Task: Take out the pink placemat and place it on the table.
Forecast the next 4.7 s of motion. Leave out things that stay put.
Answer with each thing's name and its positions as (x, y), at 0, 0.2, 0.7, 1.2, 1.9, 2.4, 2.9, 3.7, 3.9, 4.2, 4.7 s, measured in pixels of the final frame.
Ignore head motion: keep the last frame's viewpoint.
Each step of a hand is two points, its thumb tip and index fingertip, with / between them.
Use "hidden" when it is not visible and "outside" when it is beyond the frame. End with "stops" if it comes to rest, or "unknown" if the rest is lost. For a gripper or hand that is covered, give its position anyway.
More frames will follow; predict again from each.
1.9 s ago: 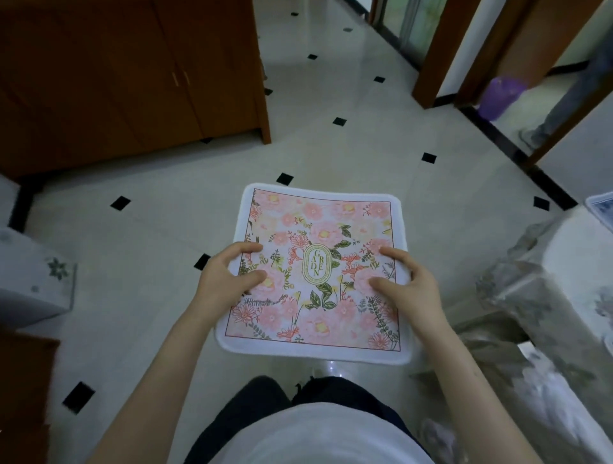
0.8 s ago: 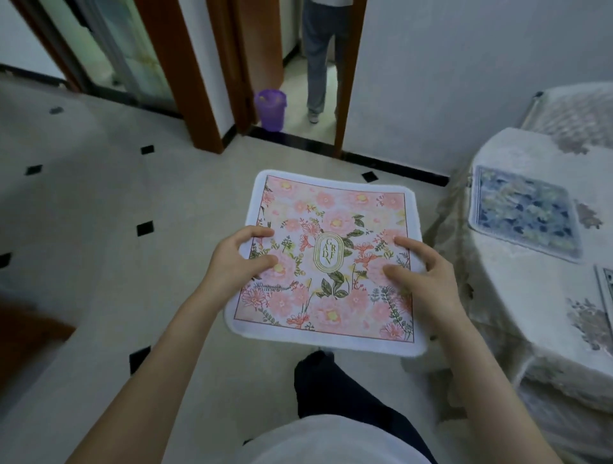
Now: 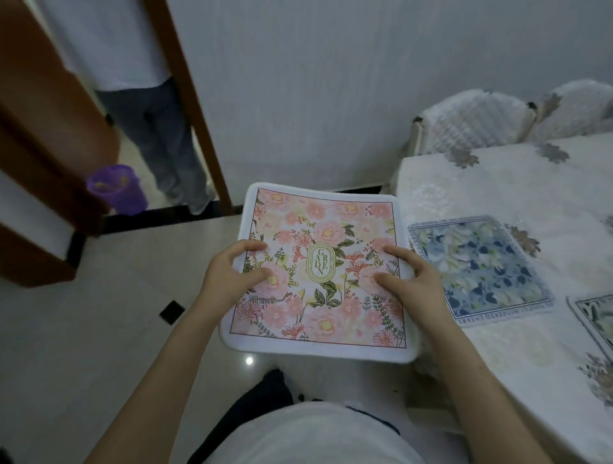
pink floral placemat: (321, 265) (329, 235) (380, 193) (421, 177) (462, 195) (475, 214) (460, 221) (454, 226) (457, 225) (461, 220) (466, 218)
left hand: (270, 270)/(268, 248) (284, 213)/(285, 192) (352, 139)/(358, 125) (402, 103)/(411, 92) (455, 109)/(469, 104) (469, 147)/(485, 141) (468, 155)/(470, 150) (492, 157)/(501, 153) (494, 155)/(501, 151) (474, 174)/(488, 168) (464, 159)/(468, 159)
right hand: (376, 275)/(384, 247) (375, 234)/(388, 213) (416, 168)/(431, 156) (450, 134)/(469, 128) (485, 137)/(508, 137) (514, 174)/(532, 175) (502, 194)/(518, 198) (520, 182)/(541, 188) (522, 180)/(541, 188) (478, 164)/(493, 170) (487, 176)/(507, 183)

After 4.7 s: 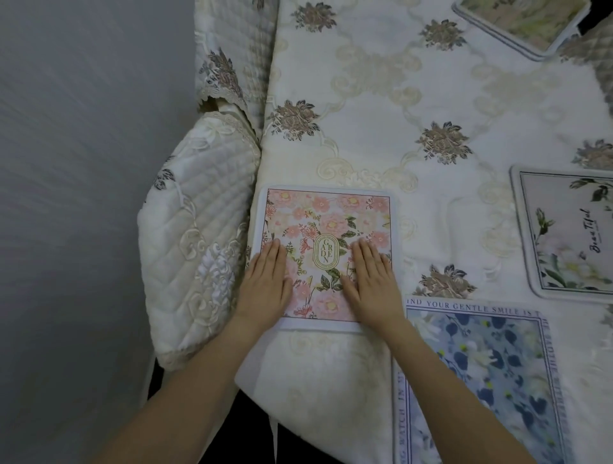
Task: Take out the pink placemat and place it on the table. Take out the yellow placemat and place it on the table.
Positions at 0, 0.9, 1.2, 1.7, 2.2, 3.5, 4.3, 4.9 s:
left hand: (286, 275)/(277, 251) outside outside outside outside outside outside outside
right hand: (344, 273)/(357, 242) outside outside outside outside outside outside outside

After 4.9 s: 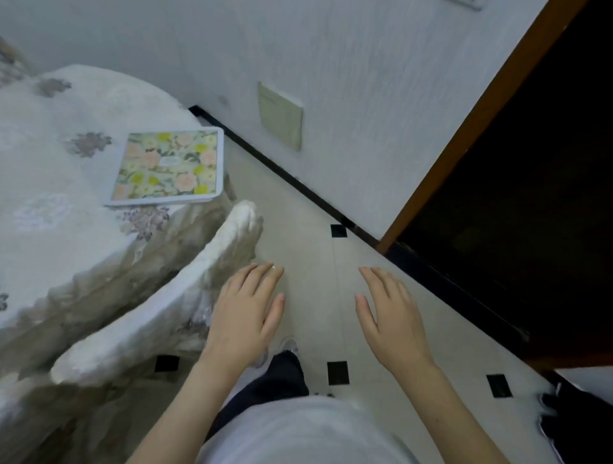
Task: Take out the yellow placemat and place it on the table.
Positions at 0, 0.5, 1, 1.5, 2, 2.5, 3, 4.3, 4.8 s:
yellow floral placemat: (168, 165) (168, 165) (168, 165) (168, 165) (169, 158) (173, 170) (171, 160) (78, 72) (23, 93)
left hand: (280, 291)/(278, 271) (279, 148)/(272, 142) (258, 100)/(244, 103) (188, 106)/(172, 112) (158, 146)/(143, 159) (167, 177)/(147, 184) (168, 169)/(143, 168) (84, 73)/(56, 69) (33, 93)/(5, 95)
right hand: (361, 293)/(362, 268) (338, 138)/(335, 134) (289, 72)/(279, 74) (202, 67)/(189, 72) (159, 116)/(147, 119) (166, 131)/(156, 135) (177, 124)/(156, 124) (77, 40)/(52, 38) (13, 63)/outside

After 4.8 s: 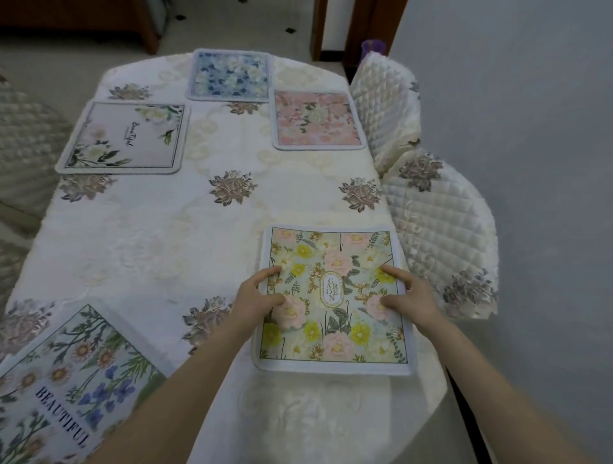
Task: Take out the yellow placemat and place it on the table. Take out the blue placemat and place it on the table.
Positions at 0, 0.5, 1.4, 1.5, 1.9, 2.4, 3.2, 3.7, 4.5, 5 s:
yellow floral placemat: (331, 291) (343, 259) (343, 260) (342, 261) (340, 263) (342, 260) stops
blue wildflower BEAUTIFUL placemat: (65, 407) (65, 407) (65, 407) (65, 407) (65, 407) (65, 407) (65, 407) (65, 407) (65, 407) (98, 390)
left hand: (284, 299)/(284, 268) (309, 266)/(304, 241) (341, 234)/(331, 214) (337, 238)/(328, 220) (306, 239)/(297, 221) (345, 282)/(335, 258) (327, 273)/(313, 256) (279, 453)/(253, 408) outside outside
right hand: (382, 300)/(379, 267) (388, 259)/(382, 235) (337, 221)/(334, 208) (329, 223)/(325, 208) (367, 227)/(369, 209) (337, 270)/(338, 250) (389, 266)/(384, 250) (365, 386)/(350, 346) outside (104, 422)/(98, 387)

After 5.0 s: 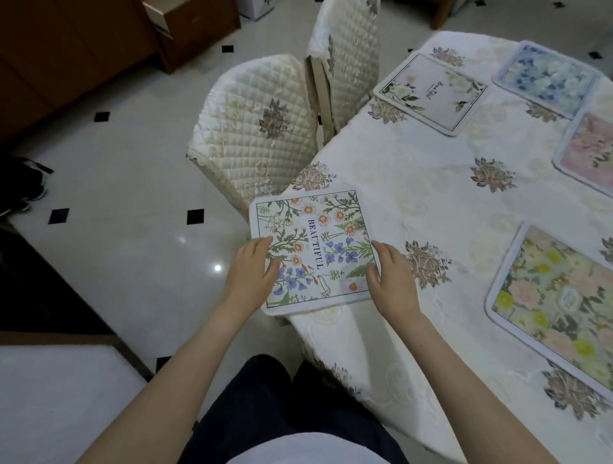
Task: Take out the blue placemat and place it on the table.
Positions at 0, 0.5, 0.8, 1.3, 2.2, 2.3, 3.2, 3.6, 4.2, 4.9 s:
blue wildflower BEAUTIFUL placemat: (314, 246) (318, 254) (323, 254) (350, 217) (351, 221) (351, 221) (349, 218) (351, 209) stops
left hand: (276, 255)/(269, 238) (271, 260)/(266, 239) (268, 252)/(271, 228) (302, 189)/(313, 168) (326, 192)/(327, 173) (326, 189)/(327, 179) (337, 159)/(339, 145) (340, 212)/(348, 195) (317, 203)/(322, 186) (353, 150)/(355, 145)
right hand: (373, 265)/(375, 243) (354, 253)/(360, 236) (359, 253)/(360, 229) (385, 230)/(397, 210) (376, 224)/(388, 207) (377, 223)/(388, 208) (391, 187)/(410, 182) (341, 201)/(354, 190) (365, 227)/(380, 211) (425, 199)/(432, 188)

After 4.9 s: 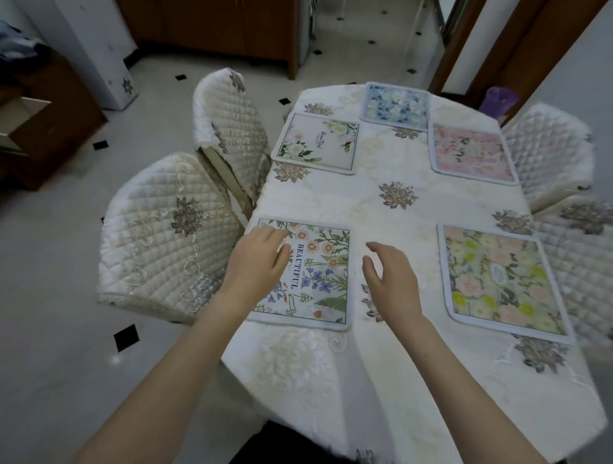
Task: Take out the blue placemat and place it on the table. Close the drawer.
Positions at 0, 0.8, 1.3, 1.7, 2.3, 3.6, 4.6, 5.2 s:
left hand: (288, 242)/(286, 233) (222, 338)/(218, 300) outside outside outside outside outside outside
right hand: (368, 258)/(368, 245) (306, 322)/(310, 289) (32, 381)/(53, 341) outside outside outside outside outside

